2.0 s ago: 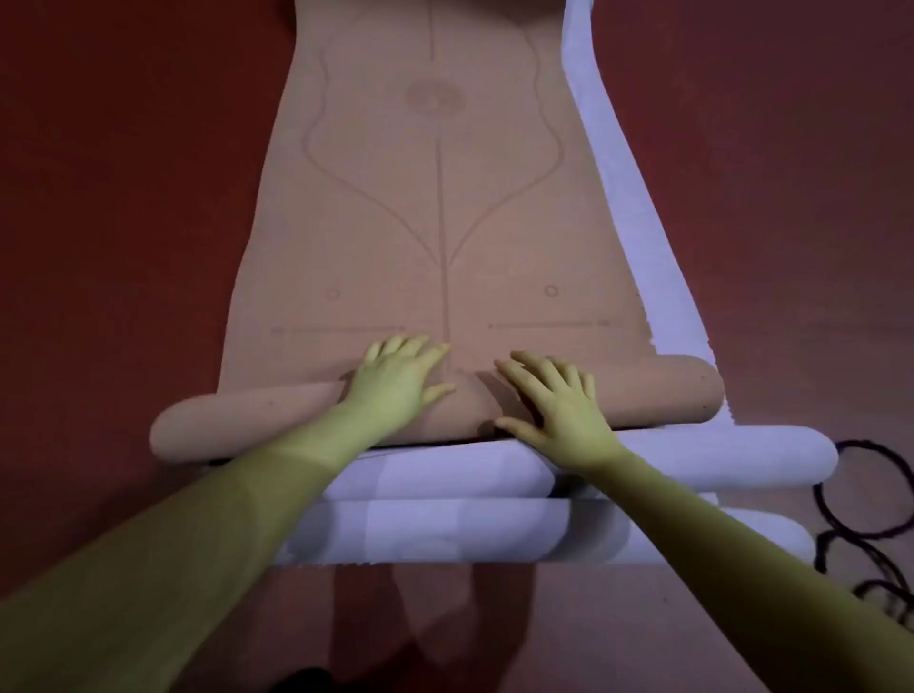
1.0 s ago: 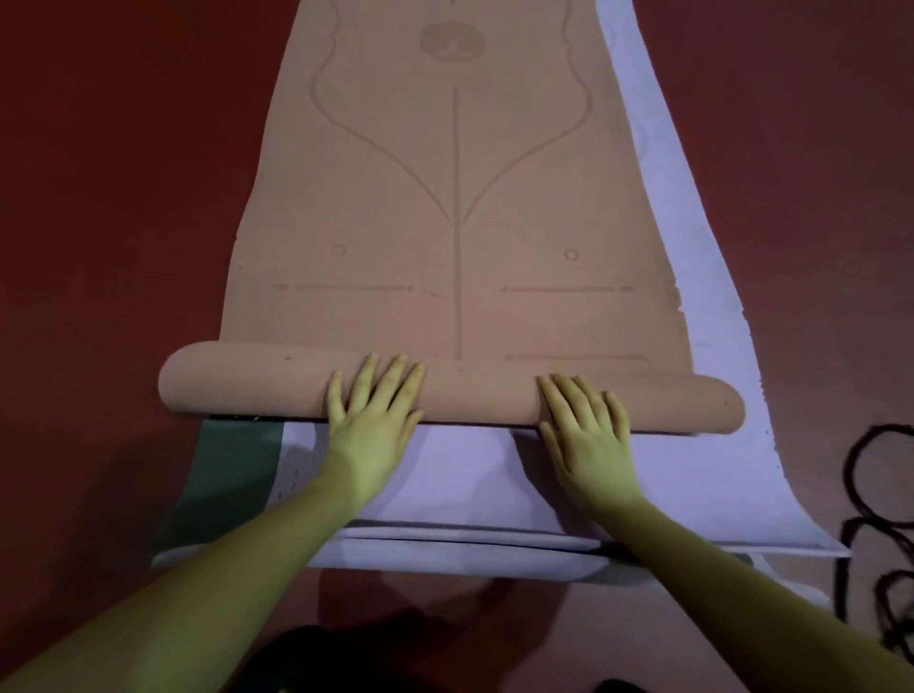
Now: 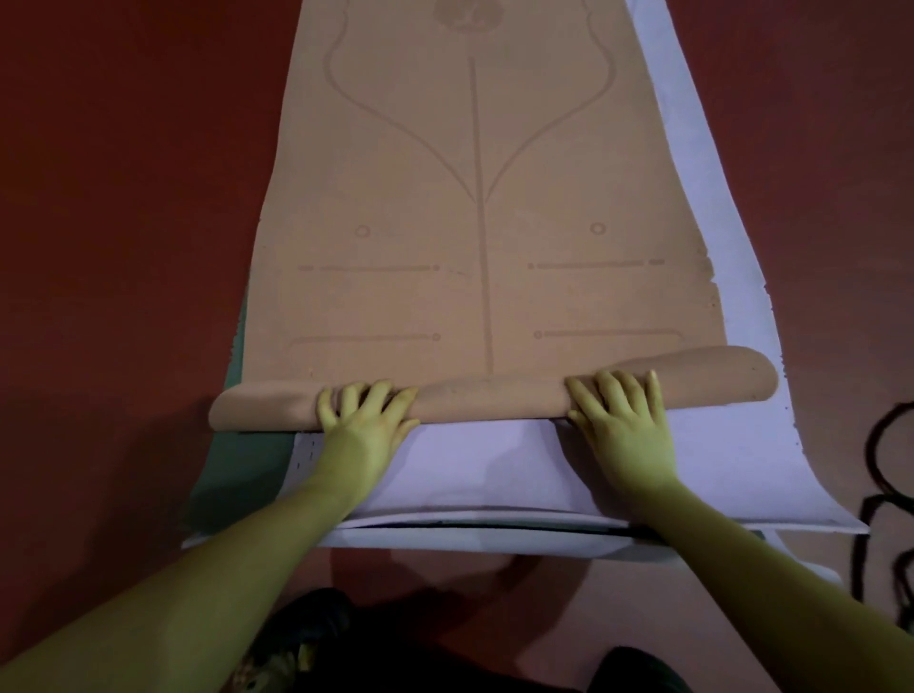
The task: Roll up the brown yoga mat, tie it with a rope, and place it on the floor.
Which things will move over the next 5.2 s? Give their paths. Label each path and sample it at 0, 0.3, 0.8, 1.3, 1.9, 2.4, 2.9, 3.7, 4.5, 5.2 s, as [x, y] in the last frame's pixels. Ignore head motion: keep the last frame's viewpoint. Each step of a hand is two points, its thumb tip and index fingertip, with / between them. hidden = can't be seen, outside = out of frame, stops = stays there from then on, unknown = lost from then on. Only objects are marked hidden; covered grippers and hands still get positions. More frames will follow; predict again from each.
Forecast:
brown yoga mat: [480, 217] [483, 220] [477, 220] [478, 212] [479, 203] [478, 187] [477, 176] [476, 132] [479, 181] [481, 186]
left hand: [412, 414]/[404, 392] [412, 408]/[403, 400] [403, 369]/[410, 337] [419, 377]/[397, 363] [414, 371]/[410, 344] [429, 361]/[424, 338] [439, 333]/[430, 312] [456, 280]/[453, 221] [448, 360]/[452, 324] [438, 353]/[433, 329]
right hand: [574, 401]/[583, 378] [578, 412]/[589, 394] [565, 368]/[563, 350] [543, 373]/[558, 335] [541, 345]/[543, 315] [530, 326]/[534, 307] [513, 321]/[516, 288] [506, 297]/[510, 237] [514, 356]/[510, 321] [507, 351]/[508, 309]

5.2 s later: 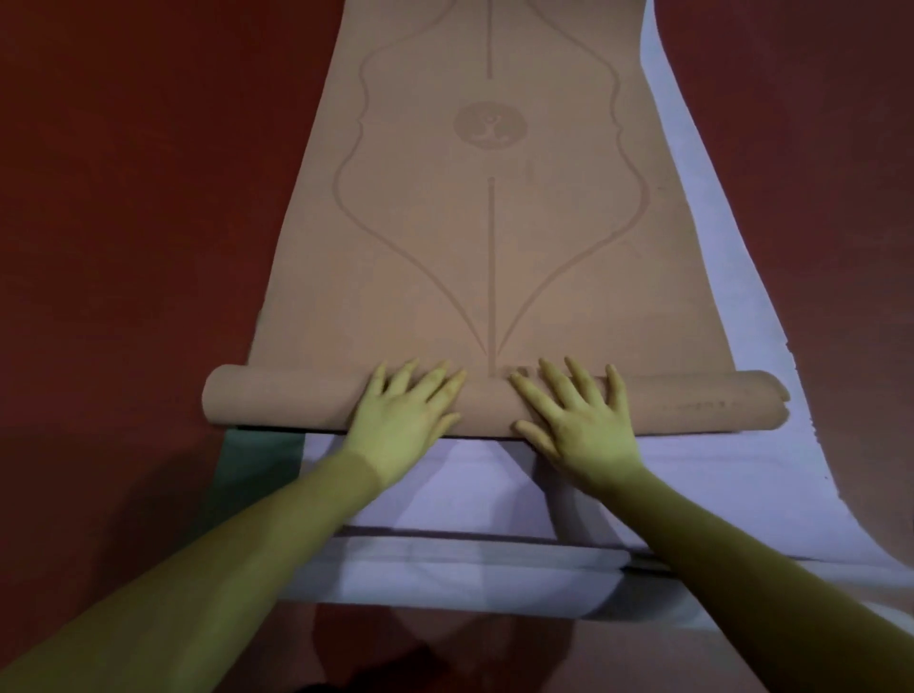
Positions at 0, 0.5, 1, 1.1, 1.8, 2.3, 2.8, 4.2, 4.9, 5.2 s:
brown yoga mat: [491, 246] [493, 222] [492, 204] [493, 197] [492, 182] [516, 241] [516, 264] [512, 196] [513, 191] [522, 225]
left hand: [447, 418]/[441, 389] [468, 388]/[455, 364] [470, 336]/[463, 297] [468, 338]/[460, 292] [447, 348]/[451, 287] [481, 416]/[489, 361] [482, 426]/[480, 369] [482, 316]/[487, 252] [466, 342]/[475, 277] [486, 388]/[498, 320]
right hand: [520, 415]/[520, 369] [523, 392]/[523, 349] [529, 374]/[528, 327] [515, 359]/[524, 309] [527, 339]/[523, 281] [552, 412]/[548, 360] [554, 429]/[548, 386] [544, 317]/[558, 270] [552, 340]/[557, 281] [560, 396]/[563, 328]

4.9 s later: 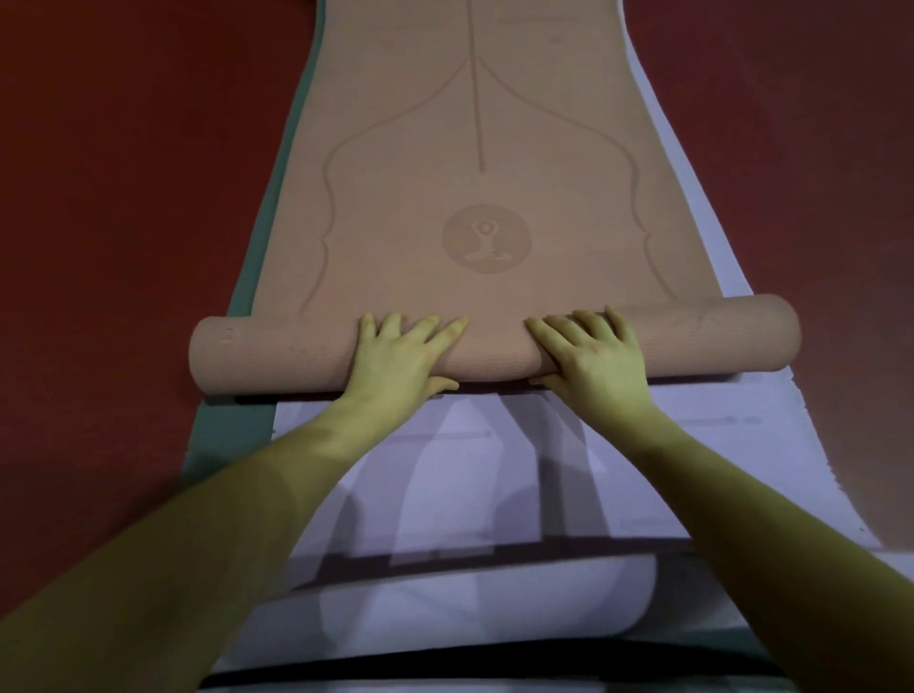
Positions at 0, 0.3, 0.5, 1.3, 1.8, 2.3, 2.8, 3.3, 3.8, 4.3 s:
brown yoga mat: [486, 226] [496, 267] [503, 296] [499, 288] [502, 257] [494, 227] [493, 213] [500, 275] [503, 308] [500, 293]
left hand: [442, 394]/[448, 322] [465, 453]/[474, 376] [469, 506]/[479, 426] [462, 470]/[455, 415] [457, 446]/[452, 383] [471, 379]/[468, 290] [469, 366]/[472, 275] [474, 479]/[472, 390] [479, 502]/[479, 397] [470, 422]/[459, 374]
right hand: [538, 386]/[539, 323] [550, 456]/[549, 379] [552, 502]/[551, 424] [551, 445]/[546, 396] [539, 403]/[541, 367] [526, 395]/[532, 305] [530, 383]/[522, 298] [539, 476]/[534, 389] [532, 496]/[534, 428] [540, 441]/[533, 395]

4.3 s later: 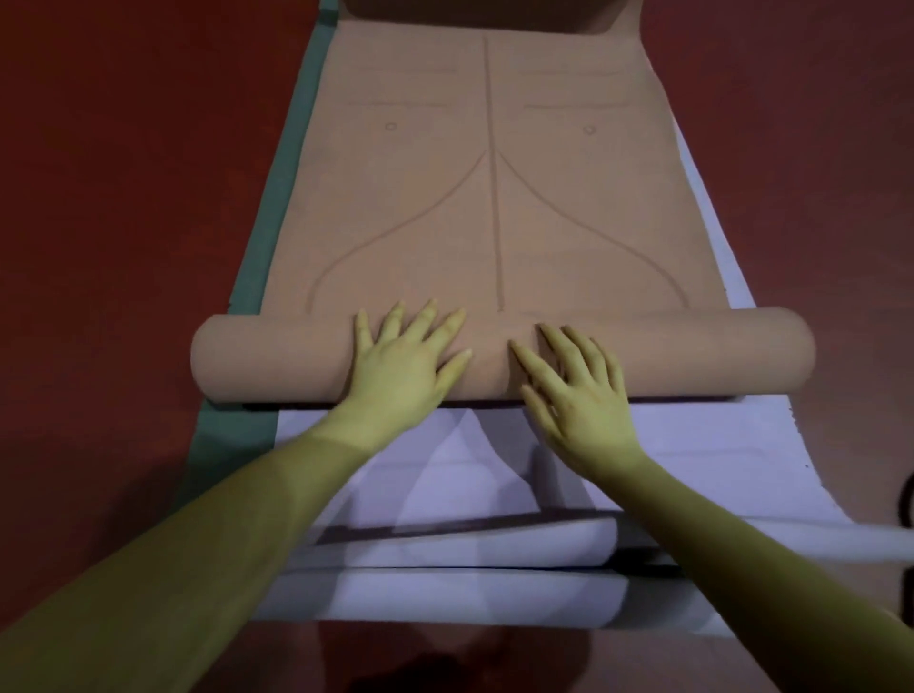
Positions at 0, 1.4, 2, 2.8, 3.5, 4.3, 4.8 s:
brown yoga mat: [496, 240] [494, 172] [501, 222] [508, 245] [502, 204] [500, 191] [505, 230]
left hand: [467, 357]/[458, 319] [452, 311]/[460, 215] [446, 397]/[458, 307] [455, 382]/[438, 337] [464, 295]/[456, 250] [460, 308]/[472, 213] [451, 376]/[464, 284]
right hand: [529, 374]/[524, 335] [523, 322]/[519, 230] [542, 395]/[541, 305] [522, 356]/[525, 310] [519, 307]/[530, 266] [530, 332]/[532, 241] [540, 380]/[540, 289]

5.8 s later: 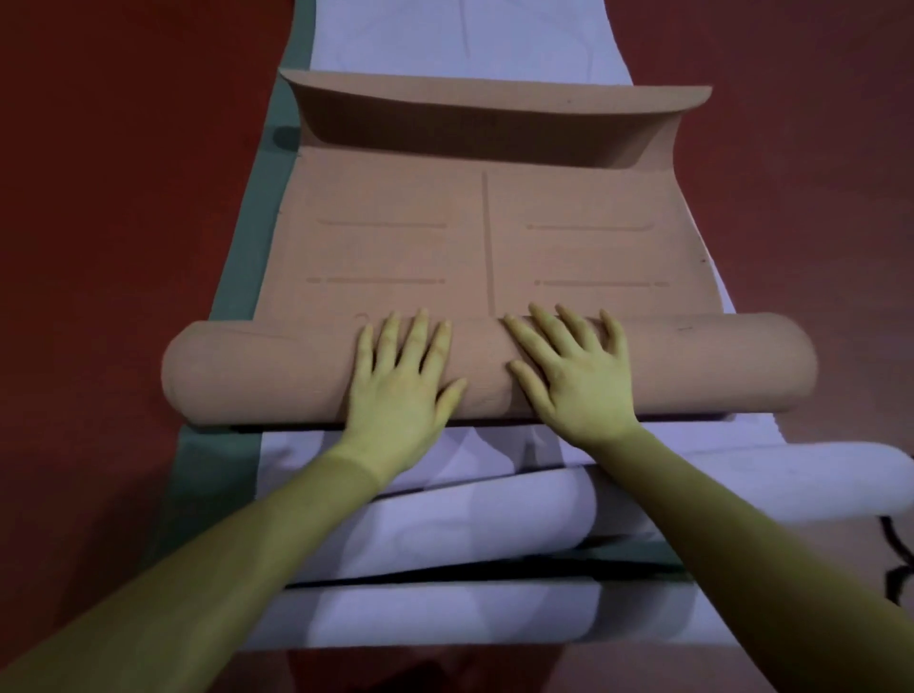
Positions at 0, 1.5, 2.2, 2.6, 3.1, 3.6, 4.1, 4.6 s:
brown yoga mat: [490, 279] [493, 219] [497, 337] [488, 367] [484, 321] [483, 288] [483, 263] [485, 306]
left hand: [455, 381]/[431, 339] [453, 311]/[456, 205] [461, 444]/[464, 330] [453, 458]/[460, 346] [463, 362]/[442, 307] [463, 329]/[450, 265] [450, 332]/[458, 207] [457, 363]/[469, 261]
right hand: [515, 350]/[516, 313] [517, 326]/[507, 217] [534, 463]/[522, 351] [521, 461]/[519, 374] [521, 358]/[526, 321] [502, 328]/[516, 289] [504, 325]/[504, 210] [531, 378]/[518, 278]

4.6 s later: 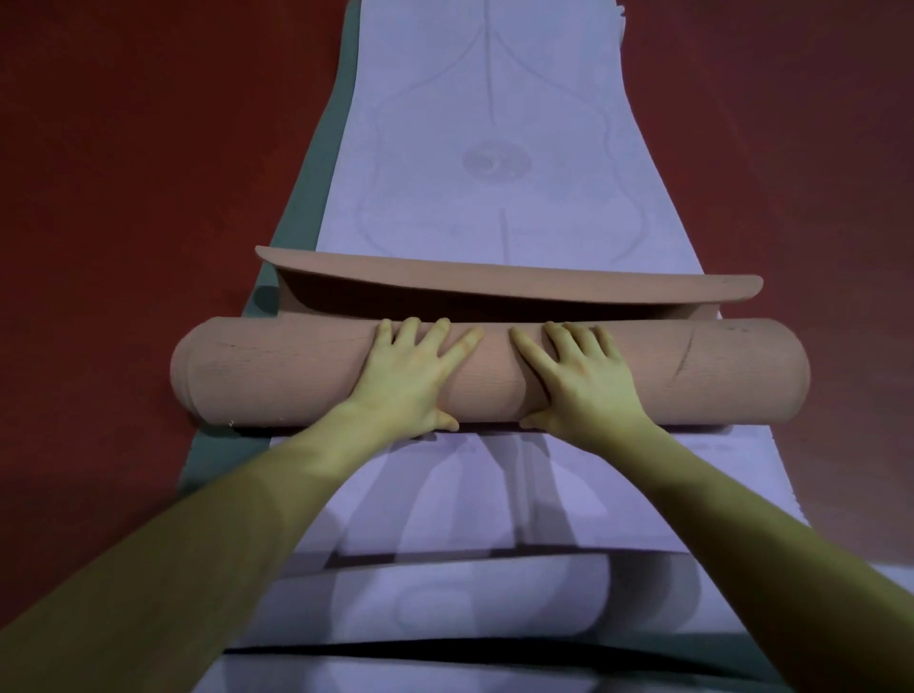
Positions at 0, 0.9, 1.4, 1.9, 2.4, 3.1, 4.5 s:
brown yoga mat: [493, 360] [499, 399] [497, 353] [492, 334] [498, 421] [497, 392] [447, 451]
left hand: [461, 416]/[479, 317] [454, 422]/[453, 373] [491, 381]/[482, 297] [480, 378]/[484, 276] [479, 470]/[491, 355] [513, 452]/[515, 319] [701, 453]/[694, 387]
right hand: [535, 436]/[527, 335] [540, 437]/[536, 381] [540, 431]/[553, 322] [546, 404]/[540, 300] [551, 495]/[552, 380] [581, 471]/[580, 353] [796, 473]/[805, 435]

